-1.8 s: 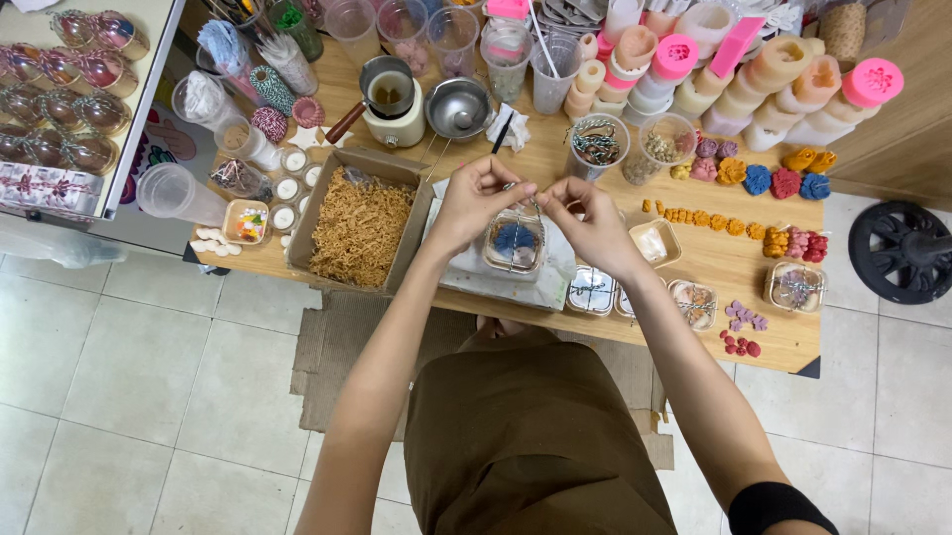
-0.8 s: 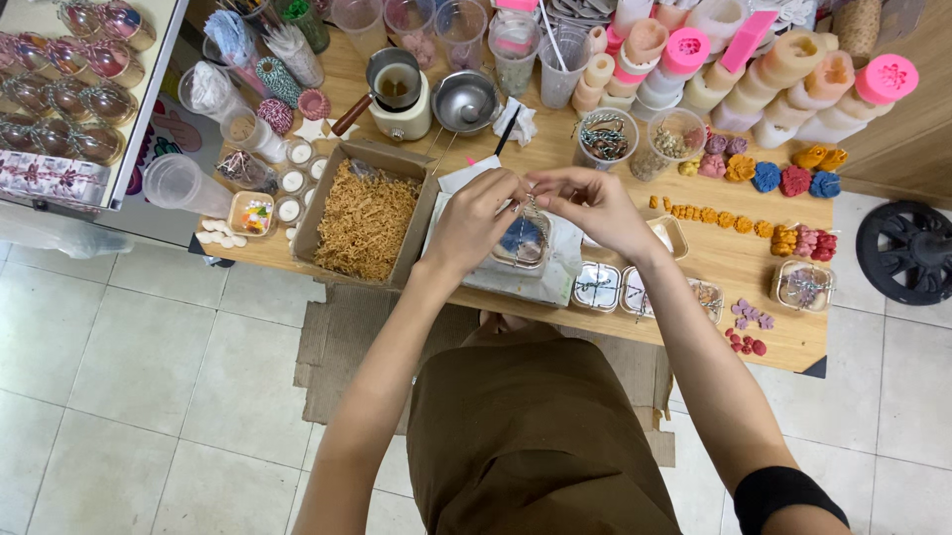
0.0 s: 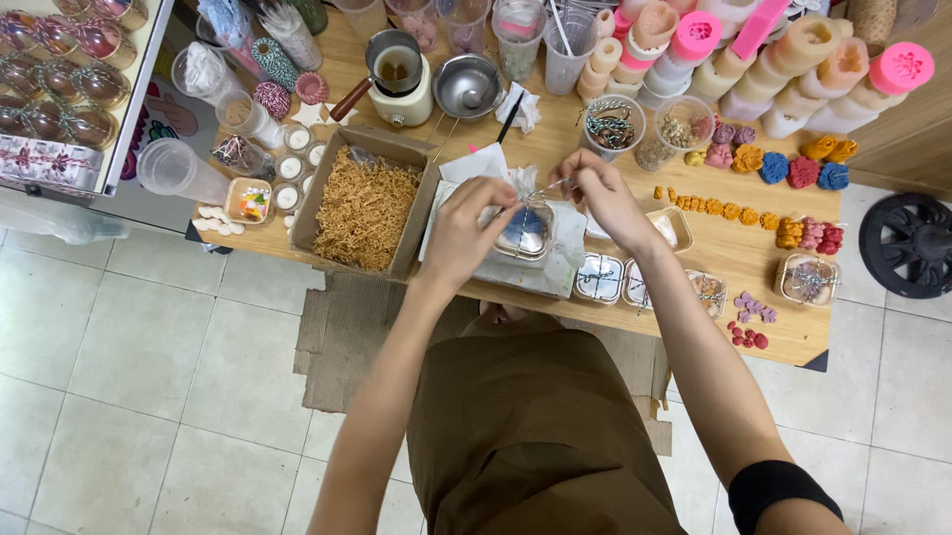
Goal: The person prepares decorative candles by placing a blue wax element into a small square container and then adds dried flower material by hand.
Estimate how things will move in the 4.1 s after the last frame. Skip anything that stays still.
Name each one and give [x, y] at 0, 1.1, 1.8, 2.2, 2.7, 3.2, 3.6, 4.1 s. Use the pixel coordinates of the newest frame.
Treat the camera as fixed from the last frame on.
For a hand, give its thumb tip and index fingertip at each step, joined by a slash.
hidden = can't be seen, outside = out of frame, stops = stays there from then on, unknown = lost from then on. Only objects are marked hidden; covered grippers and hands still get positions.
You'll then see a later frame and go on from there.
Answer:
blue and white twine: [531, 199] [524, 221] stops
left hand: [516, 209]/[505, 203] [478, 276]/[466, 277] [549, 250]/[482, 194] [538, 252]/[493, 183] [514, 222]/[472, 196] [509, 226]/[488, 220] [508, 232]/[500, 239] [500, 224]/[499, 224]
right hand: [576, 175]/[564, 180] [587, 168]/[579, 181] [557, 237]/[551, 197] [558, 237]/[554, 198] [562, 218]/[562, 184] [540, 219]/[540, 207] [537, 215]/[542, 205] [545, 213]/[549, 205]

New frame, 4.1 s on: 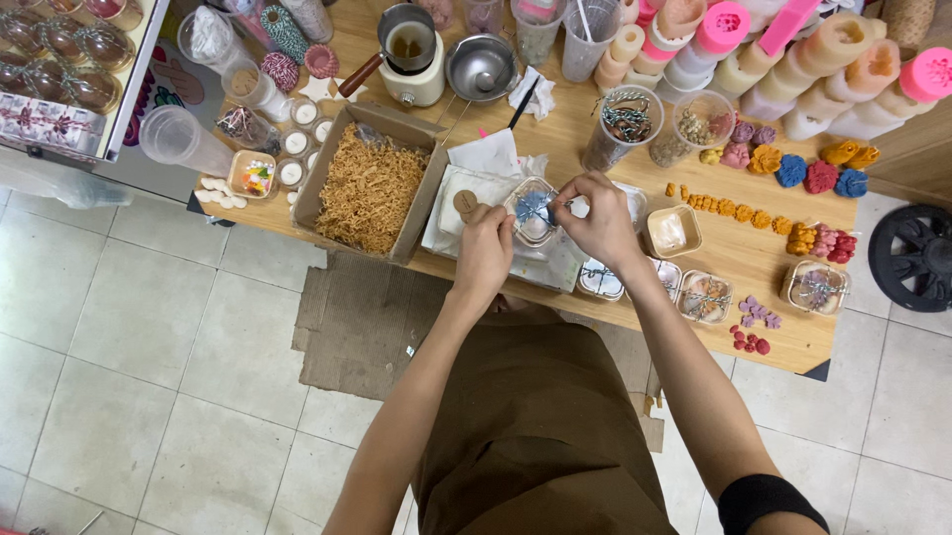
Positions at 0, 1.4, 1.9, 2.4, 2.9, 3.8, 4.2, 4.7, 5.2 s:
left hand: [511, 217]/[509, 217] [539, 211]/[534, 205] [535, 210]/[540, 196] [536, 208]/[540, 199] [535, 209]/[539, 204] [540, 211]/[537, 208] [538, 212]/[538, 203] [534, 219]/[533, 209] [531, 217]/[529, 208]
right hand: [558, 207]/[562, 200] [555, 202]/[566, 197] [557, 203]/[558, 194] [555, 200]/[550, 191] [553, 209]/[542, 189] [552, 205]/[558, 196] [549, 219]/[556, 208] [549, 220]/[549, 196] [548, 223]/[547, 210]

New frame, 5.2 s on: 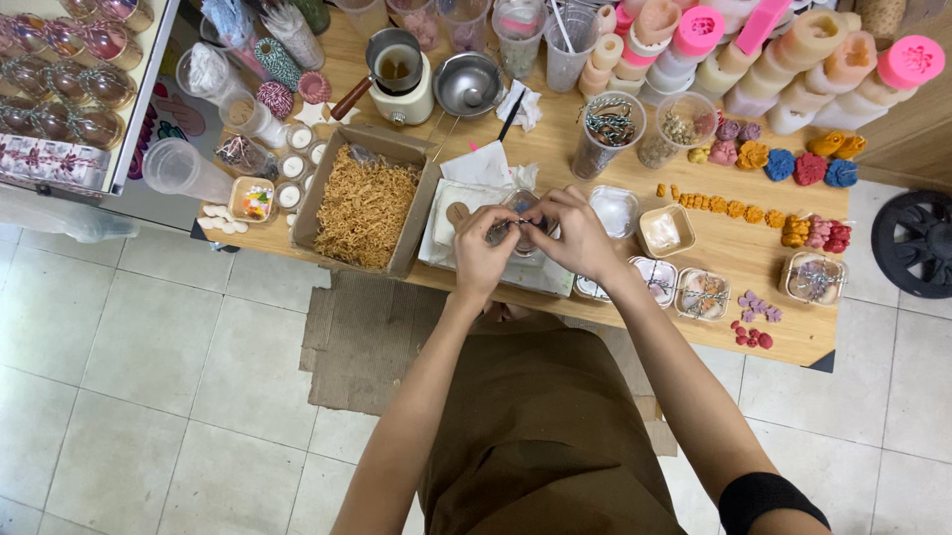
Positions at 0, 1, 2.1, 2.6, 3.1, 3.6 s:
left hand: [514, 225]/[511, 216] [512, 239]/[512, 236] [515, 249]/[500, 230] [515, 240]/[505, 238] [532, 263]/[522, 259] [555, 325]/[541, 324]
right hand: [531, 230]/[529, 218] [546, 221]/[551, 214] [530, 231]/[537, 223] [538, 229]/[538, 215] [545, 227]/[550, 205] [521, 270]/[555, 192]

